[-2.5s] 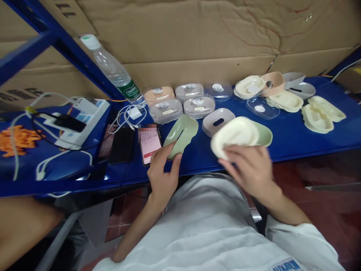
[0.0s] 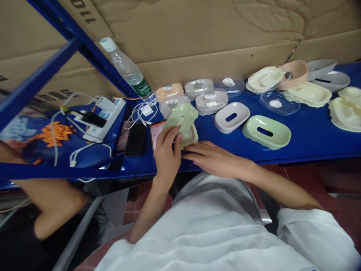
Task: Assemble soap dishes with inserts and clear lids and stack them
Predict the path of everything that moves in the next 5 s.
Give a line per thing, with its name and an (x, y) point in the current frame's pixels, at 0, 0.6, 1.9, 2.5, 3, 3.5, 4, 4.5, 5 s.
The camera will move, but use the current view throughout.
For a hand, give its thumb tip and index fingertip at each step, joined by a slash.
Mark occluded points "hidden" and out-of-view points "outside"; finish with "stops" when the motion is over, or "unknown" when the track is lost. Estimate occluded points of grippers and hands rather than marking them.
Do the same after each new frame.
green slotted soap dish: (180, 124) (192, 134) (206, 142) (206, 143) (206, 144) (200, 138) (200, 138) (200, 140) (194, 140)
cream soap dish base: (191, 137) (191, 137) (207, 150) (207, 151) (208, 151) hidden hidden hidden hidden
clear lid with sticker: (280, 102) (280, 102) (280, 102) (280, 102) (280, 102) (272, 102) (238, 114) (203, 136) (194, 137)
left hand: (180, 135)/(182, 127) (190, 150)/(193, 140) (199, 161)/(201, 153) (203, 162)/(207, 157) (200, 159)/(209, 154) (193, 153)/(204, 148) (198, 158)/(212, 155) (193, 153)/(204, 150) (189, 155)/(197, 150)
right hand: (195, 162)/(182, 159) (206, 152)/(197, 141) (221, 154)/(213, 146) (224, 157)/(209, 153) (234, 148)/(224, 136) (273, 111)/(272, 106) (266, 108)/(258, 108) (211, 112)/(205, 117) (210, 150)/(195, 137)

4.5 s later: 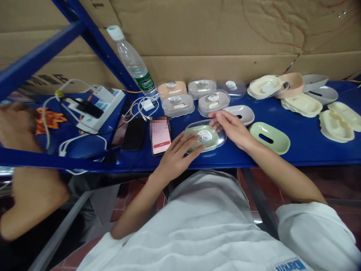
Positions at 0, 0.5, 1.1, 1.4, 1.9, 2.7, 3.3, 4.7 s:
green slotted soap dish: (202, 139) (195, 139) (189, 124) (195, 125) (186, 99) (169, 82) stops
clear lid with sticker: (205, 135) (195, 136) (188, 119) (194, 120) (185, 92) (168, 77) stops
lavender slotted soap dish: (239, 116) (239, 116) (239, 116) (239, 116) (239, 116) (239, 116) (218, 133) (199, 124)
green slotted soap dish: (269, 139) (269, 139) (269, 139) (269, 139) (269, 139) (276, 132) (303, 119) (307, 124)
cream soap dish base: (265, 86) (265, 86) (265, 86) (265, 86) (265, 86) (265, 86) (265, 86) (246, 119)
left hand: (193, 151)/(205, 149) (189, 153)/(197, 148) (185, 133)/(190, 121) (190, 136)/(198, 123) (182, 110)/(184, 98) (201, 110)/(204, 98) (206, 145)/(209, 140) (192, 140)/(193, 134)
right hand: (215, 113)/(208, 117) (210, 150)/(197, 136) (200, 134)/(188, 120) (204, 137)/(194, 123) (223, 143)/(218, 125) (265, 140)/(263, 128) (266, 113)/(266, 98) (239, 131)/(235, 125)

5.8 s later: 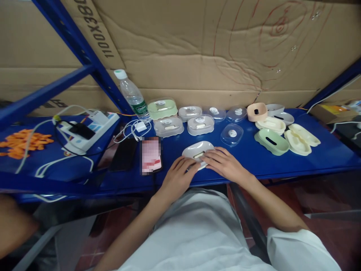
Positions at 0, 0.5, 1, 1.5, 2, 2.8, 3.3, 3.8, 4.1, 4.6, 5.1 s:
lavender slotted soap dish: (198, 154) (194, 152) (194, 155) (195, 155) (195, 155) (194, 155) (193, 155) (192, 156) (192, 156) (192, 155) (194, 140)
clear lid with sticker: (215, 113) (215, 113) (215, 113) (213, 112) (217, 116) (202, 133) (191, 151) (190, 152) (190, 152) (191, 151) (194, 137)
left hand: (193, 169)/(202, 165) (188, 167)/(196, 160) (189, 168)/(197, 164) (188, 168)/(197, 164) (188, 168)/(197, 164) (190, 168)/(189, 153) (189, 167)/(192, 157) (190, 168)/(193, 160) (190, 168)/(192, 159) (189, 166)/(191, 158) (186, 152)/(190, 147)
right hand: (207, 166)/(200, 160) (205, 162)/(195, 157) (209, 156)/(200, 150) (215, 120)/(213, 109) (218, 119)/(216, 113) (216, 145)/(211, 132) (205, 165)/(195, 155) (208, 165)/(196, 157) (206, 166)/(195, 156) (205, 165)/(199, 152) (206, 155)/(201, 139)

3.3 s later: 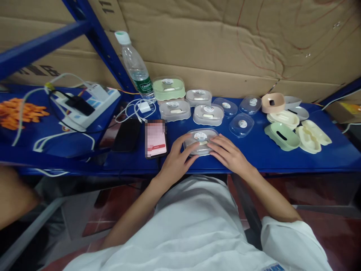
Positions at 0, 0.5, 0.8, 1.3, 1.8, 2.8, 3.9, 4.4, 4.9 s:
lavender slotted soap dish: (201, 143) (201, 144) (201, 144) (201, 142) (202, 127) (200, 91) stops
clear lid with sticker: (201, 139) (200, 140) (200, 139) (200, 137) (202, 123) (199, 86) stops
left hand: (196, 155)/(200, 145) (196, 156)/(201, 148) (197, 156)/(200, 148) (196, 153)/(199, 146) (194, 139)/(199, 134) (203, 131)/(208, 121) (212, 161)/(217, 150) (204, 157)/(208, 148) unknown
right hand: (212, 155)/(205, 144) (215, 155)/(205, 145) (213, 155)/(205, 144) (213, 155)/(209, 141) (215, 144)/(212, 127) (230, 107)/(227, 107) (239, 100)/(195, 88) unknown

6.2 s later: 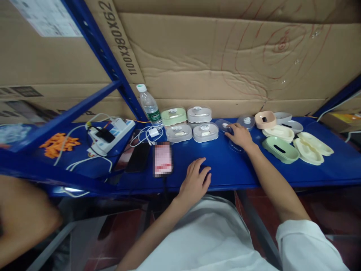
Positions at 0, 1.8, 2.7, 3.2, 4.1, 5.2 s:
peach slotted soap dish: (265, 120) (208, 136) (199, 148) (198, 145) (198, 146) (195, 143)
cream soap dish base: (279, 132) (279, 132) (279, 132) (279, 132) (279, 132) (253, 116)
left hand: (209, 174)/(211, 170) (190, 153)/(194, 127) (190, 158)/(202, 154) (193, 157)/(202, 153) (195, 157)/(199, 155) (193, 152)/(192, 152)
right hand: (226, 133)/(228, 126) (229, 147)/(219, 136) (233, 129)/(231, 126) (241, 125)/(243, 126) (250, 127)/(245, 125) (261, 119)/(260, 116)

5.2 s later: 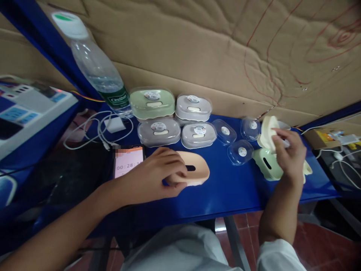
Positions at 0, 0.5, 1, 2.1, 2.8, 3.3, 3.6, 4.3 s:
peach slotted soap dish: (189, 168) (195, 163) (198, 165) (196, 165) (197, 163) (193, 161) (193, 163) (188, 160)
cream soap dish base: (269, 133) (202, 173) (200, 173) hidden hidden hidden hidden hidden
clear lid with sticker: (224, 132) (224, 132) (224, 132) (225, 132) (199, 160) (193, 159) (193, 159) (189, 156)
left hand: (183, 180)/(183, 181) (189, 177)/(190, 172) (189, 182)/(192, 178) (183, 181)/(183, 179) (182, 171)/(196, 161) (182, 173)/(192, 160) (181, 177)/(188, 159) (177, 169)/(189, 152)
right hand: (274, 137)/(272, 131) (226, 156)/(217, 152) (212, 177)/(202, 163) (223, 143)/(229, 126) (205, 178)/(199, 157) (200, 177)/(192, 158) (200, 177)/(192, 162) (206, 179)/(209, 151)

